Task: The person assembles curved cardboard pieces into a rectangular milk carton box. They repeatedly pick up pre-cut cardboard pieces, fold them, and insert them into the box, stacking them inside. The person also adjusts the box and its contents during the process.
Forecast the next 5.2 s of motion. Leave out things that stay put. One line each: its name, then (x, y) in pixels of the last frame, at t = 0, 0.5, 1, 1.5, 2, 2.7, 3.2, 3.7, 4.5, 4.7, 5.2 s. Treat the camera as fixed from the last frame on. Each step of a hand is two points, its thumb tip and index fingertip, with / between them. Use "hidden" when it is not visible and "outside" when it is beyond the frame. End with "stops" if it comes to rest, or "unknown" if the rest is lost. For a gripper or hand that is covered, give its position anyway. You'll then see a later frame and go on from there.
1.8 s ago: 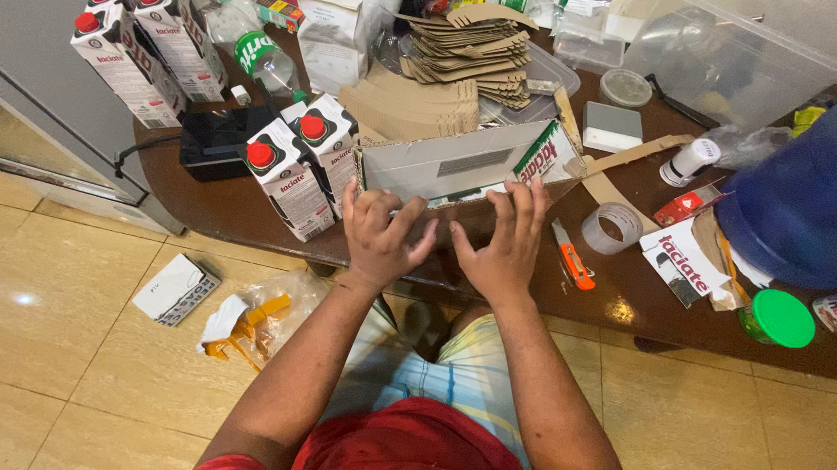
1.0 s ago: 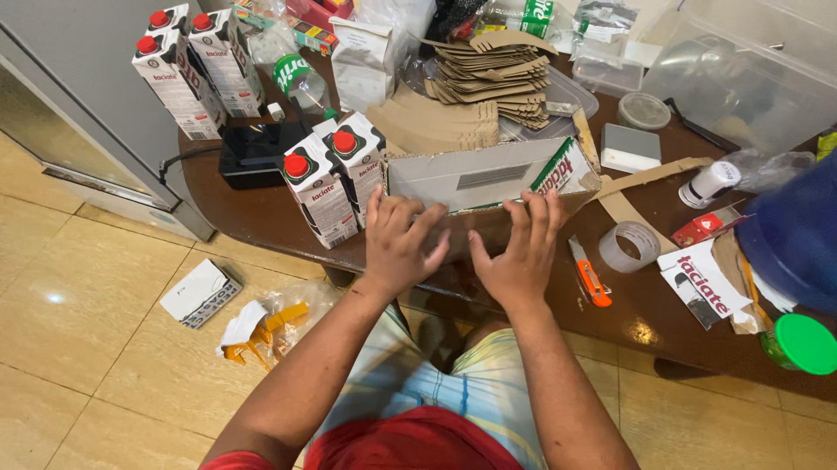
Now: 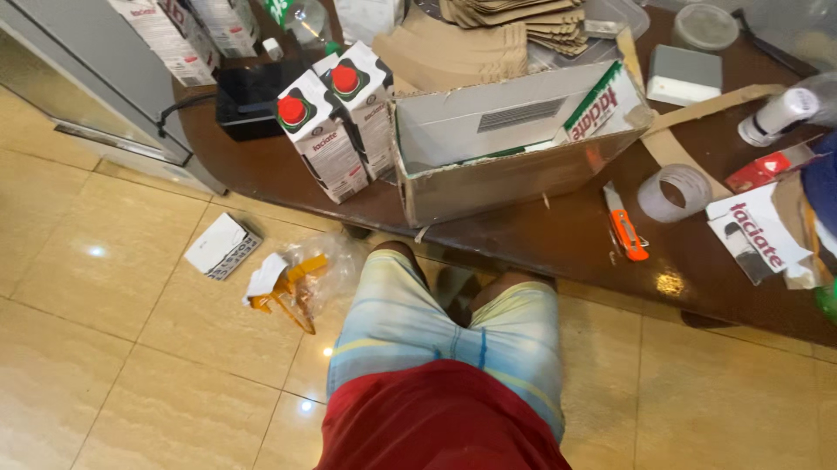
cardboard milk box: (514, 146) (514, 146) (514, 146) (524, 184) (510, 173) (462, 253) (452, 333) (435, 291) (479, 169) stops
milk carton with red cap: (320, 140) (320, 140) (320, 140) (298, 157) (241, 141) (219, 121) stops
milk carton with red cap: (366, 110) (366, 110) (366, 110) (334, 111) (285, 104) (274, 99) stops
single curved cardboard sleeve: hidden hidden hidden (505, 109) (505, 109) (505, 109) (487, 136) (539, 101) (601, 270) (521, 316) (483, 312)
left hand: (433, 110)/(409, 50) (448, 100)/(428, 41) (340, 112)/(313, 48) (332, 129)/(312, 65) (271, 116)/(252, 40) (366, 284)/(340, 204) (358, 359)/(357, 297) (303, 303)/(296, 226) (363, 226)/(361, 183) (443, 303)/(429, 235) (401, 263)/(408, 256)
right hand: (615, 270)/(646, 239) (631, 304)/(659, 265) (592, 234)/(637, 147) (530, 247)/(534, 224) (510, 235)/(509, 216) (537, 242)/(559, 217) (512, 153)/(514, 120) (578, 101)/(580, 93) (634, 302)/(630, 287) (565, 348)/(559, 330) (535, 371)/(526, 332)

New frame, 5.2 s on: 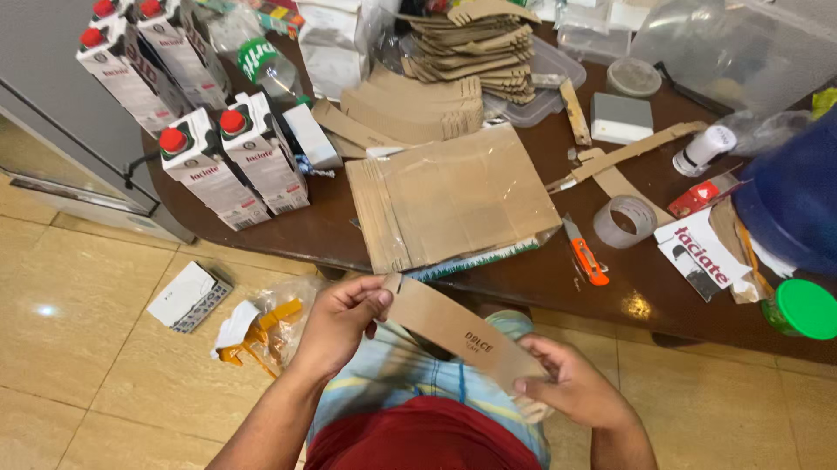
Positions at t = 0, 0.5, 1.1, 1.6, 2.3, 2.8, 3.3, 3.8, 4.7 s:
single curved cardboard sleeve: (464, 337) (477, 382) (457, 324) (562, 317) (560, 287) (555, 284) (559, 277) (464, 185) (441, 153)
bundle of curved cardboard sleeves: (353, 129) (353, 129) (353, 129) (353, 129) (391, 149) (395, 152) (406, 87) (426, 46) (611, 181)
left hand: (386, 294)/(392, 287) (423, 318)/(445, 298) (419, 326)/(426, 320) (471, 369)/(484, 350) (370, 155)/(388, 142) (381, 168)/(390, 145) (380, 118)/(383, 88) (404, 100)/(419, 66) (398, 118)/(411, 91)
right hand: (516, 390)/(505, 354) (467, 319)/(434, 358) (550, 387)/(514, 374) (571, 306)/(572, 274) (549, 287)/(557, 262) (543, 287)/(547, 263) (549, 277)/(539, 267) (493, 164)/(523, 141) (648, 172)/(665, 170)

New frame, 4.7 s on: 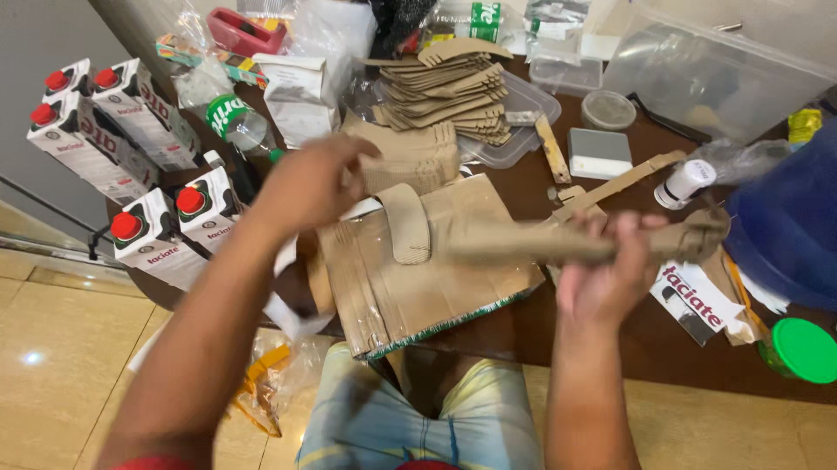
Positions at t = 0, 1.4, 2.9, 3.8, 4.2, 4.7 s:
bundle of curved cardboard sleeves: (588, 243) (449, 387) (440, 393) (437, 392) (434, 398) (437, 404)
left hand: (359, 181)/(371, 152) (425, 313)/(424, 293) (403, 293)/(407, 283) (394, 297)/(399, 286) (391, 300)/(400, 290) (398, 317)/(406, 309)
right hand: (629, 230)/(647, 224) (455, 320)/(423, 336) (443, 321)/(404, 324) (451, 316)/(405, 331) (445, 321)/(400, 323) (443, 325)/(400, 318)

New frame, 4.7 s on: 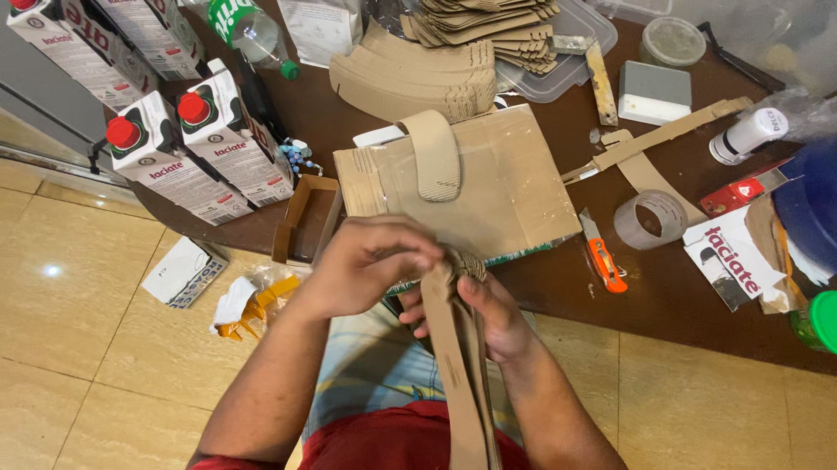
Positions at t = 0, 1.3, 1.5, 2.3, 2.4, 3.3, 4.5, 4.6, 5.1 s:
bundle of curved cardboard sleeves: (460, 359) (467, 363) (473, 363) (502, 375) (498, 376) (473, 316) (479, 329) (480, 323) (512, 292)
left hand: (420, 264)/(430, 257) (429, 258)/(442, 254) (432, 258)/(445, 254) (424, 280)/(471, 253) (429, 280)/(467, 258) (355, 258)/(380, 249) (400, 335)/(389, 315) (402, 338)/(393, 309) (437, 306)/(445, 282)
right hand: (470, 277)/(420, 265) (473, 282)/(422, 263) (467, 291)/(426, 264) (470, 302)/(450, 304) (467, 299)/(444, 296) (539, 378)/(505, 334) (562, 360)/(570, 332) (566, 355)/(570, 328) (589, 314)/(583, 281)

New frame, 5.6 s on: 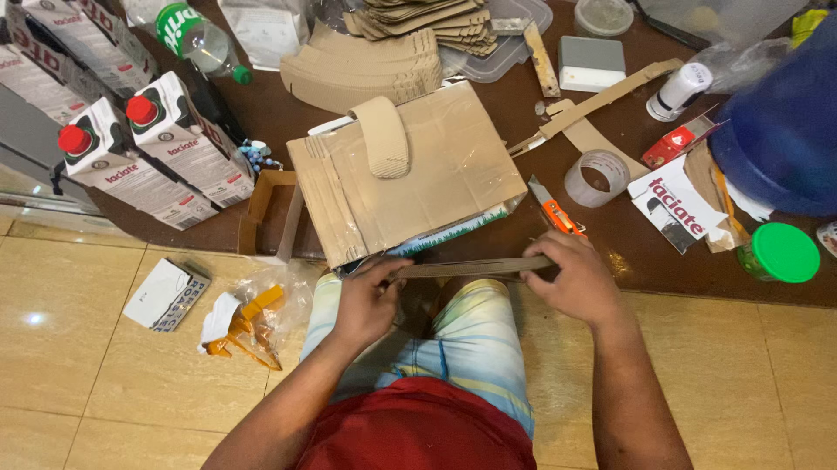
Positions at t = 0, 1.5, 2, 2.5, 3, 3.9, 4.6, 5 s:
bundle of curved cardboard sleeves: (468, 268) (462, 276) (460, 274) (437, 253) hidden hidden hidden hidden
left hand: (400, 283)/(409, 261) (389, 326)/(395, 305) (389, 330)/(396, 307) (369, 301)/(371, 281) (330, 287)/(307, 248) (343, 277)/(344, 241) (395, 323)/(408, 301) (397, 238)/(398, 222)
right hand: (526, 276)/(531, 255) (492, 268)/(516, 245) (462, 277)/(495, 248) (442, 254)/(468, 228) (431, 217)/(461, 193) (403, 164)/(393, 158) (381, 214)/(382, 188) unknown

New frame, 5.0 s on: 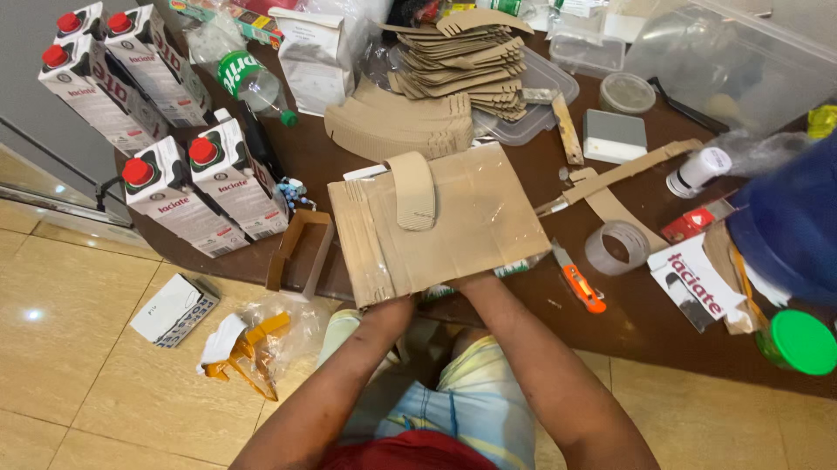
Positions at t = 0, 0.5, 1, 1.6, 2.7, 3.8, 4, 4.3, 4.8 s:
left hand: (414, 282)/(417, 267) (409, 286)/(412, 272) (408, 292)/(411, 273) (431, 307)/(415, 287) (426, 311)/(417, 297) (411, 293)/(414, 273) (428, 280)/(429, 262) (436, 273)/(433, 247) (435, 271)/(431, 244)

